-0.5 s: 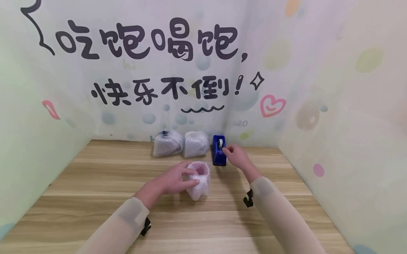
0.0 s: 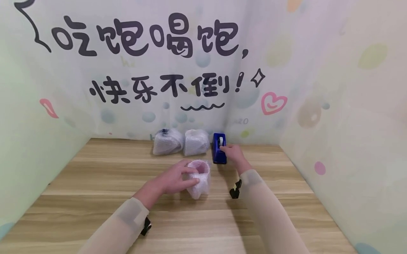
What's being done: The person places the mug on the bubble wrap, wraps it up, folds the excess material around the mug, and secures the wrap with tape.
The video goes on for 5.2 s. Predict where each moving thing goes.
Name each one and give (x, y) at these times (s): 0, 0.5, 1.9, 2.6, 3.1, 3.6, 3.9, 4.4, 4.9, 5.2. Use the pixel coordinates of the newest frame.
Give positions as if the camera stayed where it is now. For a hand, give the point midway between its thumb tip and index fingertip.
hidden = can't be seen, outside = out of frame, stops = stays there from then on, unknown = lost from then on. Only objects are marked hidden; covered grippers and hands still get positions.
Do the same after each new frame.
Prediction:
right hand: (222, 148) (220, 145) (219, 154) (221, 158) (219, 182) (222, 174) (220, 157) (218, 157) (219, 162) (219, 153)

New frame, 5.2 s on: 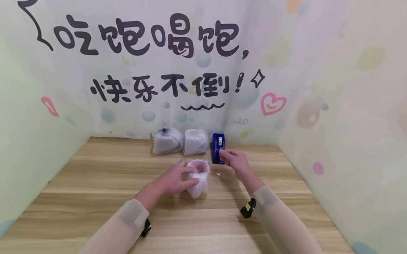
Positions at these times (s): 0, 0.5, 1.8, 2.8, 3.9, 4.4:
strip of clear tape: (219, 166) (218, 159) (203, 159) (198, 162) hidden hidden
right hand: (219, 152) (217, 149) (197, 149) (195, 156) (196, 161) (198, 160)

